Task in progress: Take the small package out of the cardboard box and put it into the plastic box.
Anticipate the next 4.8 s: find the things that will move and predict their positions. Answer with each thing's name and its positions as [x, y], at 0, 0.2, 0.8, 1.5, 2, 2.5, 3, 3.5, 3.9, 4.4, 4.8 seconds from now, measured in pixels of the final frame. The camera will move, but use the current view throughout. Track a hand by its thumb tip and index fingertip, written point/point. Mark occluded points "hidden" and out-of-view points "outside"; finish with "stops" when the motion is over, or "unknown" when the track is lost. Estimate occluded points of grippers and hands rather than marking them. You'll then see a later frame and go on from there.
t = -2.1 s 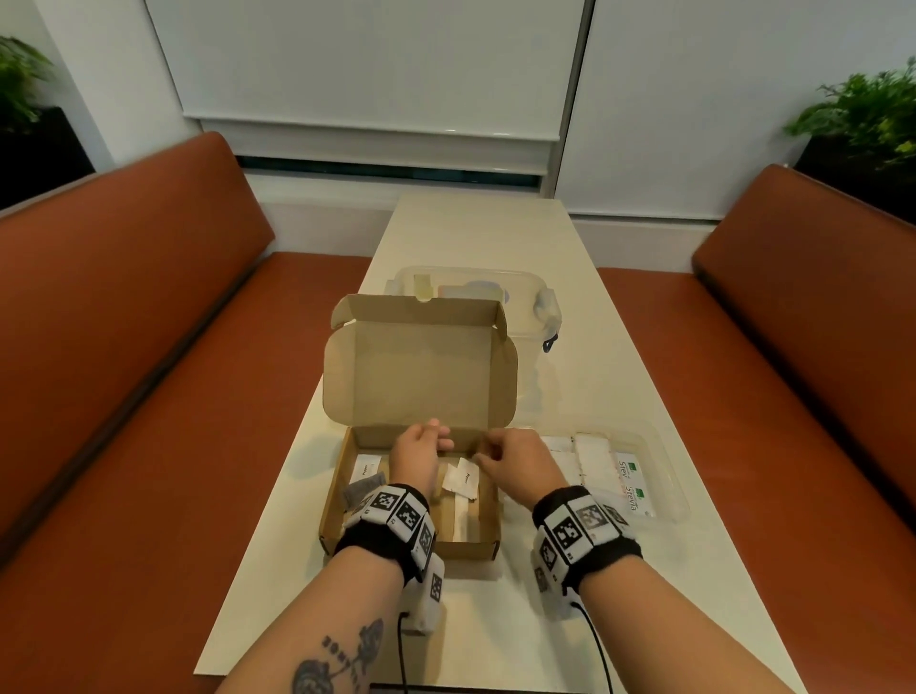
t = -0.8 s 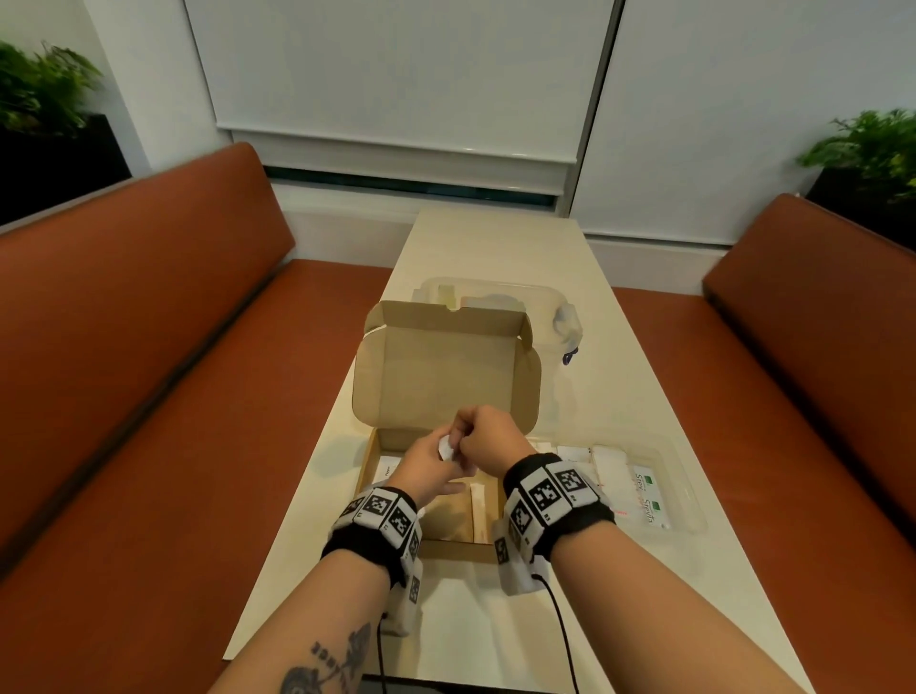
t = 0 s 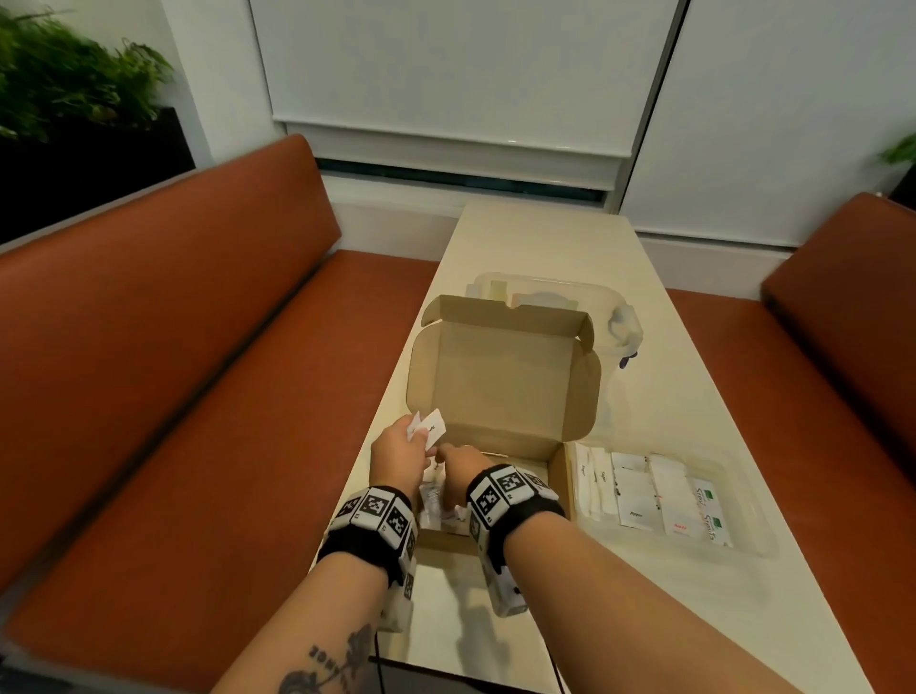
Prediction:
bunch of small white packets: [428, 426] [421, 429] [427, 436] [474, 436] [460, 443] [454, 445] [467, 448] [457, 437] stops
left hand: [415, 431]/[422, 419] [408, 434]/[418, 430] [414, 440]/[418, 432] [479, 429]/[470, 422] [455, 439]/[452, 429] [449, 441]/[446, 428] [471, 438]/[472, 432] [462, 441]/[454, 423] [453, 444]/[449, 425] [449, 436]/[446, 424] [464, 434]/[452, 424]
right hand: [448, 503]/[438, 459] [442, 505]/[438, 479] [447, 525]/[447, 516] [481, 435]/[478, 429] [516, 471]/[522, 464] [519, 470]/[524, 458] [479, 434]/[476, 422] [492, 455]/[495, 457] [501, 431]/[491, 436] [492, 418]/[479, 414] [478, 432]/[471, 427]

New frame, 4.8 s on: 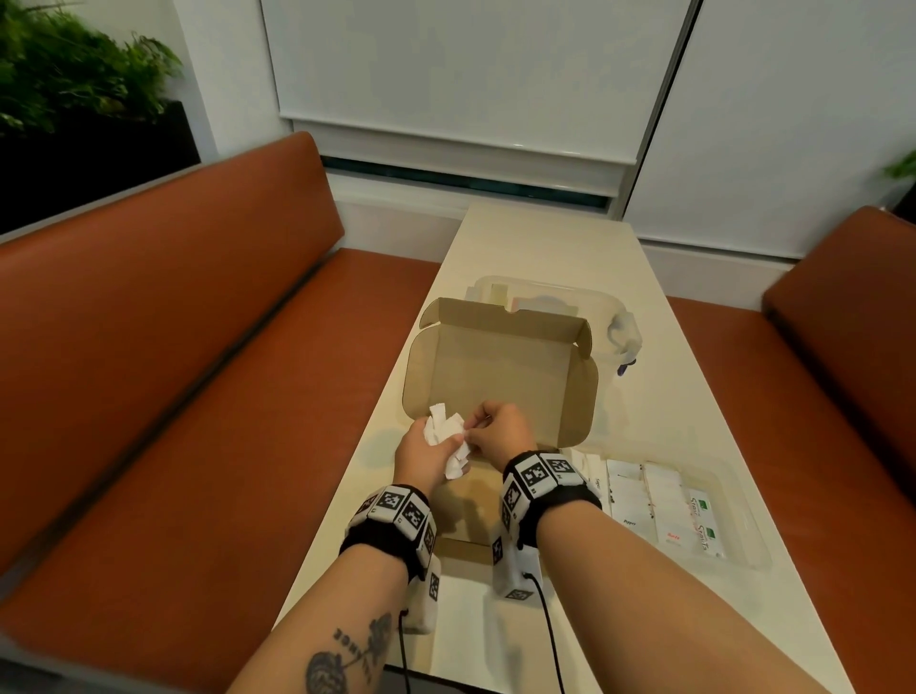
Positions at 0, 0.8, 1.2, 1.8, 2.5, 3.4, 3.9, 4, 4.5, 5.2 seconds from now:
bunch of small white packets: [448, 435] [417, 420] [410, 424] [408, 426] [523, 443] [588, 460] stops
small white packet with dark print: hidden [429, 483] [429, 483] [433, 484] [583, 458] [638, 515] [635, 518] stops
left hand: [460, 437]/[448, 426] [416, 425]/[408, 411] [412, 428]/[403, 414] [409, 434]/[404, 418] [525, 449]/[522, 427] [593, 468]/[587, 446] [589, 470]/[591, 452] [589, 470]/[591, 452] [588, 472]/[583, 453] [592, 469]/[589, 448]
right hand: [474, 435]/[466, 430] [436, 486]/[434, 465] [435, 474]/[436, 453] [438, 504]/[447, 485] [590, 454]/[588, 454] [636, 521]/[638, 516] [631, 519]/[640, 506] [628, 518]/[628, 501] [628, 512]/[634, 503] [618, 502]/[629, 502]

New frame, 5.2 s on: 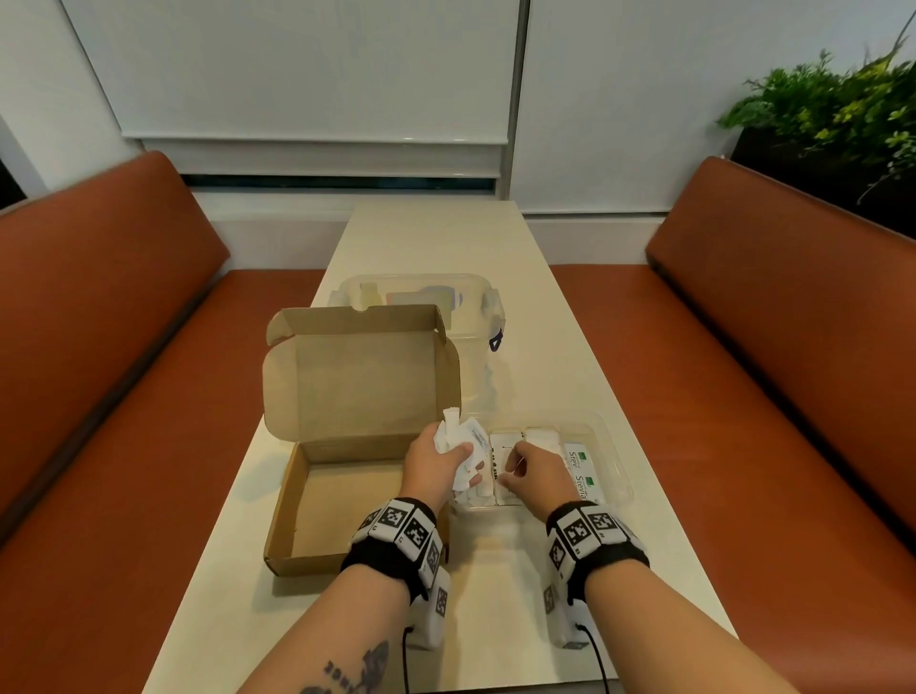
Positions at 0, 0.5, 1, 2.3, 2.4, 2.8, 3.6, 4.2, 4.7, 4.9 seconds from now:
bunch of small white packets: [462, 442] [466, 444] [467, 457] [472, 462] [477, 461] [486, 464] [487, 466] [501, 459] [487, 451] [492, 451]
small white packet with red print: hidden [480, 445] [484, 456] [549, 479] [549, 486] [551, 490] stops
small white and green Stevia packet: hidden hidden hidden hidden hidden hidden hidden [524, 446] [537, 431] [547, 446]
left hand: [467, 448]/[462, 429] [485, 447]/[476, 429] [476, 451]/[471, 437] [484, 455]/[476, 443] [489, 453]/[481, 439] [499, 458]/[494, 448] [499, 462]/[494, 449] [511, 445]/[511, 443] [485, 438]/[490, 441] [492, 437]/[497, 441]
right hand: [500, 474]/[509, 471] [484, 437]/[488, 434] [492, 448]/[495, 448] [567, 468]/[557, 470] [569, 474]/[557, 475] [560, 484]/[551, 483] [558, 490]/[565, 484] [527, 453]/[539, 446] [553, 429]/[559, 435] [548, 433]/[557, 441]

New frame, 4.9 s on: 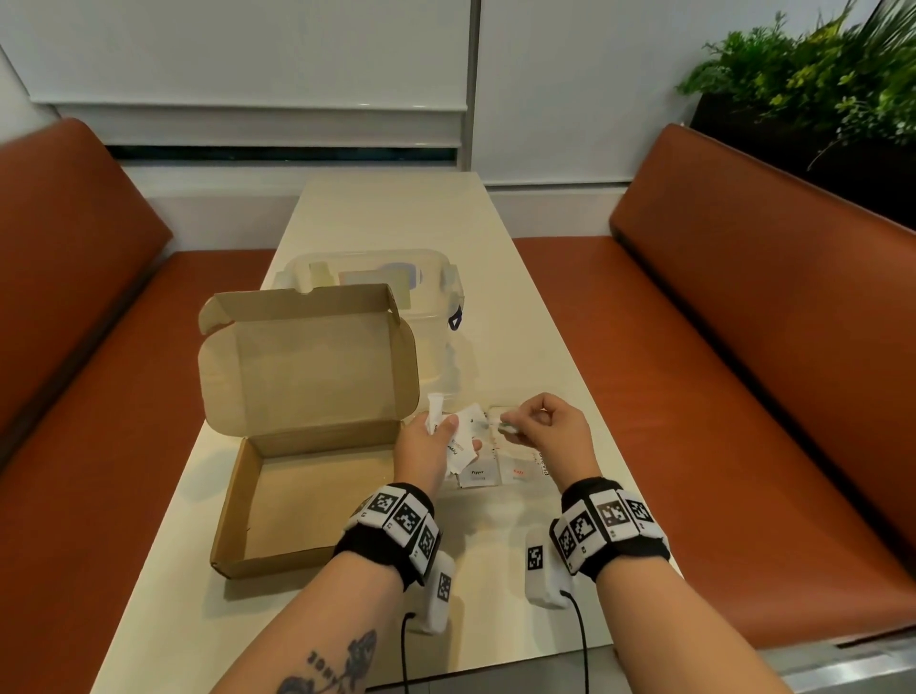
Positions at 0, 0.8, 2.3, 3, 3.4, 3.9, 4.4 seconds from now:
small white and green Stevia packet: [508, 426] [569, 404] [538, 431] [536, 429] [536, 430] hidden hidden
right hand: [509, 413]/[517, 421] [571, 416]/[576, 399] [548, 440]/[537, 444] [554, 435]/[538, 434] [555, 446]/[537, 446] [498, 408]/[492, 405] [479, 425]/[477, 413]

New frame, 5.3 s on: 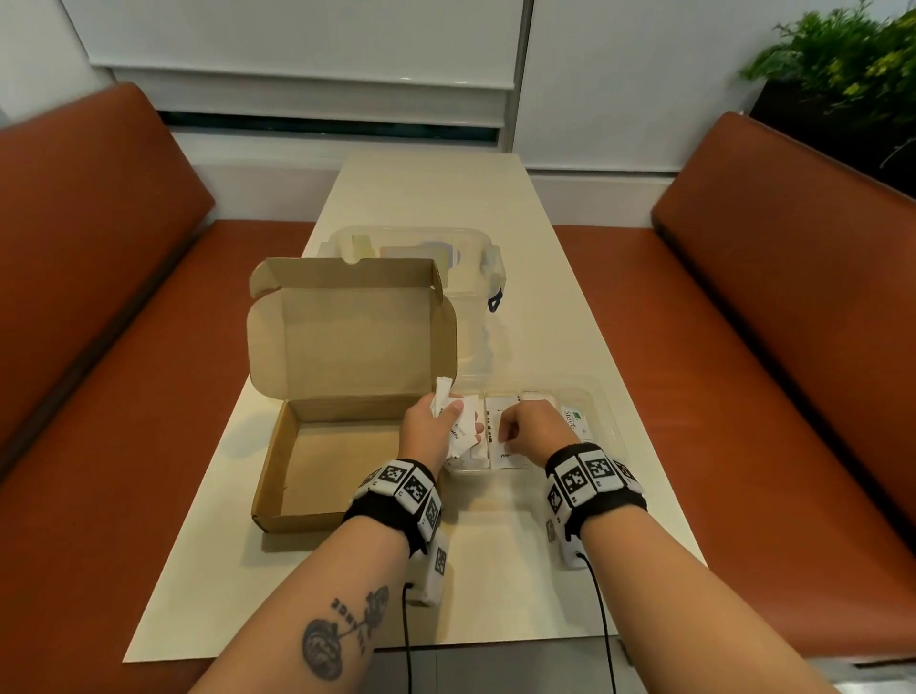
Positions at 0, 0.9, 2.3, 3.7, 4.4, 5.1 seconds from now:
bunch of small white packets: [455, 421] [457, 422] [470, 407] [459, 419] [457, 420] [451, 420]
small white packet with dark print: hidden hidden [505, 410] [504, 447] stops
right hand: [518, 443]/[503, 443] [512, 451]/[510, 446] [511, 405]/[511, 388] [514, 444]/[505, 438] [497, 436]/[502, 432] [467, 429]/[478, 425]

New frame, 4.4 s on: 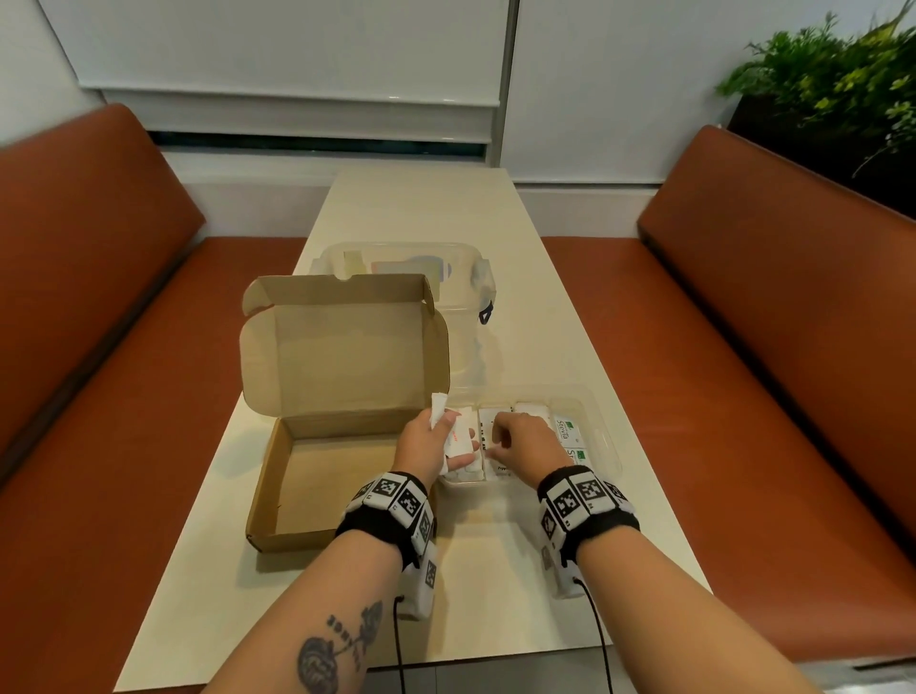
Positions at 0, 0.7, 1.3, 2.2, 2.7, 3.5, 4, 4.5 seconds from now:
small white packet with red print: hidden [464, 427] [533, 429] [540, 463] [540, 466] [540, 466] [540, 466] hidden
small white packet with red print: hidden hidden hidden hidden hidden [487, 439] [500, 435] [540, 461]
left hand: [452, 414]/[457, 416] [446, 415]/[457, 415] [458, 429]/[458, 414] [459, 430]/[461, 416] [460, 431]/[459, 415] [472, 430]/[471, 425] [479, 433]/[477, 426] [475, 417]/[476, 417]
right hand: [491, 447]/[496, 443] [462, 441]/[472, 437] [546, 427]/[541, 425] [549, 470]/[547, 463] [549, 475]/[556, 461] [502, 435]/[507, 427] [506, 426]/[513, 427] [552, 463]/[557, 453]

